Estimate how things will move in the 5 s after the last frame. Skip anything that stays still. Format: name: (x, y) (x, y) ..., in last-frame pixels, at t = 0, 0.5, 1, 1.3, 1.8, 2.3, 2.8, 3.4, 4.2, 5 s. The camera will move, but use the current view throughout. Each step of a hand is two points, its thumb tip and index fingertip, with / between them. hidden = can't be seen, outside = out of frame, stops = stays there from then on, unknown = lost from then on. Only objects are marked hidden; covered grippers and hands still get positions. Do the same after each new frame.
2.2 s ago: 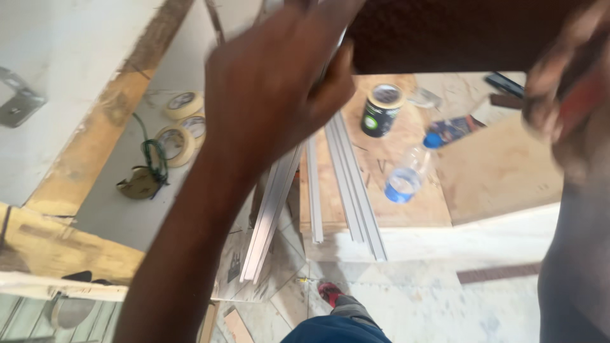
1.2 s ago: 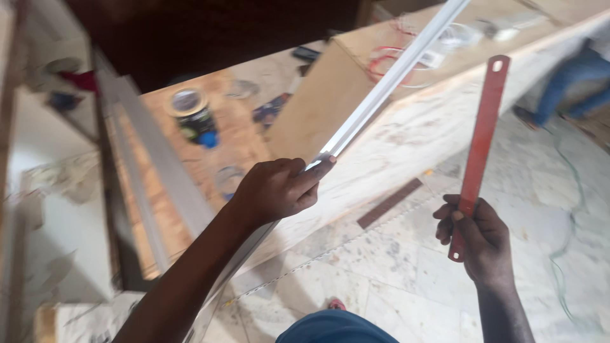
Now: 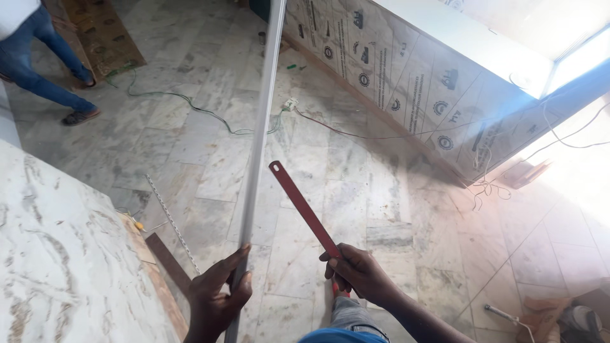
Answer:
long silver aluminium channel: (246, 236) (295, 135) (262, 124) (217, 140) (145, 180) (124, 184) (96, 106) outside outside outside
red hacksaw blade: (311, 224) (332, 141) (282, 136) (239, 150) (188, 186) (169, 191) (136, 119) outside outside outside
left hand: (248, 274)/(244, 244) (295, 170)/(295, 143) (260, 160)/(263, 136) (218, 175)/(219, 151) (155, 218)/(151, 190) (137, 227)/(129, 198) (102, 142)/(98, 117) outside outside outside
right hand: (334, 260)/(325, 261) (363, 172)/(354, 164) (329, 153)/(304, 133) (292, 167)/(261, 150) (242, 192)/(205, 182) (223, 189)/(188, 183) (181, 119)/(148, 110) (53, 53)/(7, 36) outside outside

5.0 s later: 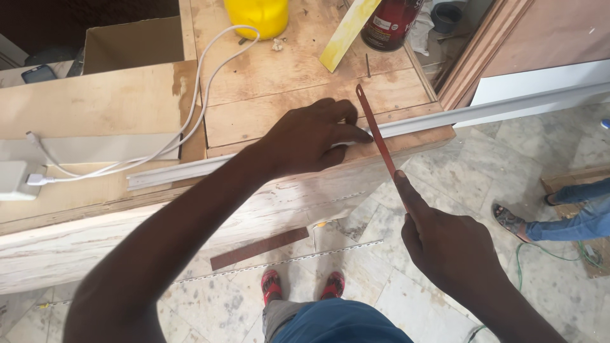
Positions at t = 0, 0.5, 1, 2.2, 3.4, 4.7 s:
red hacksaw blade: (388, 160) (385, 167) (383, 169) (388, 169) (378, 152) (380, 151)
left hand: (342, 152)/(364, 141) (355, 148)/(365, 141) stops
right hand: (408, 226)/(401, 170) (400, 224)/(395, 172) (397, 225)/(395, 177) (407, 223)/(403, 176) (391, 198)/(387, 153) (393, 193)/(386, 145)

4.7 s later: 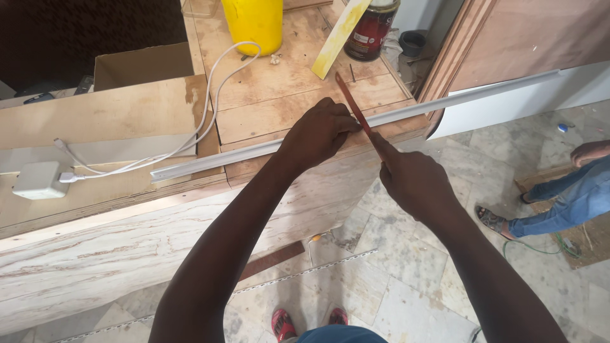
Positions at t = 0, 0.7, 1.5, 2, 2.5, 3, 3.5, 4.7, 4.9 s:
red hacksaw blade: (371, 134) (375, 144) (378, 144) (367, 144) (378, 149) (379, 153) (376, 146) (388, 152) (381, 149)
right hand: (386, 168)/(376, 128) (388, 176)/(378, 135) (396, 184)/(386, 144) (383, 190)/(374, 149) (394, 194)/(386, 153) (394, 198)/(387, 158) (391, 189)/(385, 150) (404, 200)/(398, 156) (397, 194)/(391, 150)

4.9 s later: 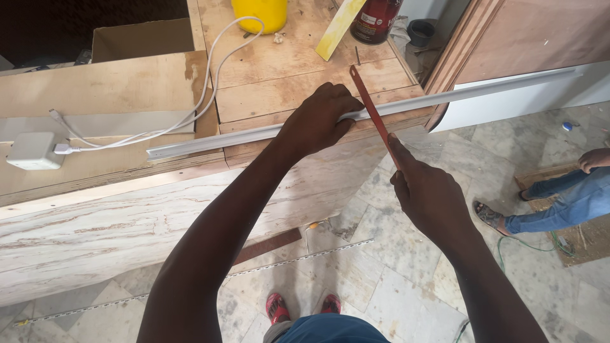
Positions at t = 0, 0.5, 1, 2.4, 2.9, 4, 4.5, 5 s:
red hacksaw blade: (384, 133) (379, 134) (375, 126) (374, 123) (375, 126) (372, 121) (377, 131) (373, 123)
right hand: (398, 180)/(394, 134) (393, 177)/(388, 133) (389, 169)/(381, 125) (390, 168)/(382, 125) (388, 166)/(383, 127) (387, 165)/(381, 123) (391, 171)/(384, 127) (391, 168)/(383, 124)

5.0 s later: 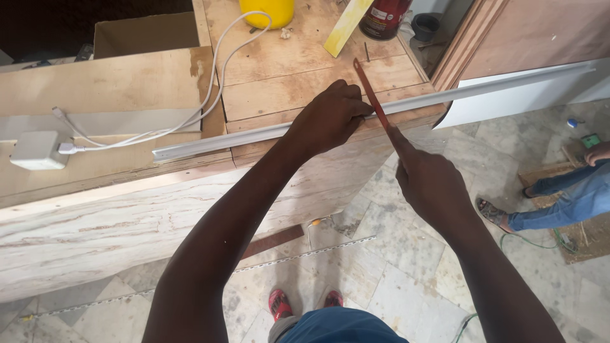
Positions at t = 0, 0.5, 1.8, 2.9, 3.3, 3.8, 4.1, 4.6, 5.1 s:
long silver aluminium channel: (385, 109) (385, 111) (387, 115) (388, 112) (390, 112) (387, 114) (394, 117) stops
red hacksaw blade: (385, 124) (389, 135) (392, 144) (390, 136) (388, 128) (392, 144) (400, 149) (401, 141) (392, 142)
right hand: (403, 170)/(396, 125) (401, 180)/(396, 136) (405, 181)/(399, 140) (404, 179)/(399, 135) (400, 174)/(394, 130) (403, 192)/(395, 145) (410, 186)/(403, 145) (413, 181)/(410, 135) (404, 181)/(398, 137)

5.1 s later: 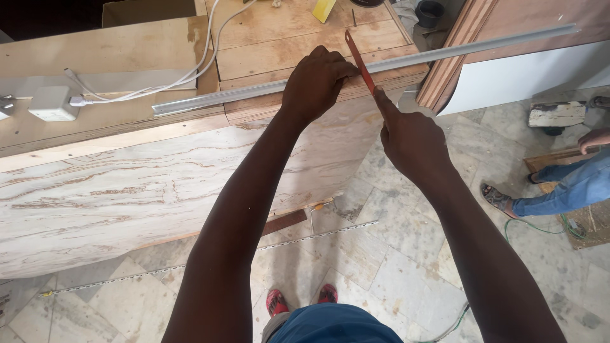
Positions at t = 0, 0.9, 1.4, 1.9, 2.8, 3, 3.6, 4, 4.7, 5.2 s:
red hacksaw blade: (374, 91) (369, 88) (374, 93) (374, 86) (373, 83) (371, 80) (366, 80) (367, 80) (367, 89) (380, 116)
right hand: (386, 128)/(379, 86) (381, 129)/(375, 87) (388, 130)/(381, 91) (386, 126)/(380, 86) (385, 123)/(384, 82) (380, 118)/(378, 77) (376, 121)/(373, 78) (378, 117)/(373, 77) (378, 131)/(375, 89) (393, 159)/(387, 116)

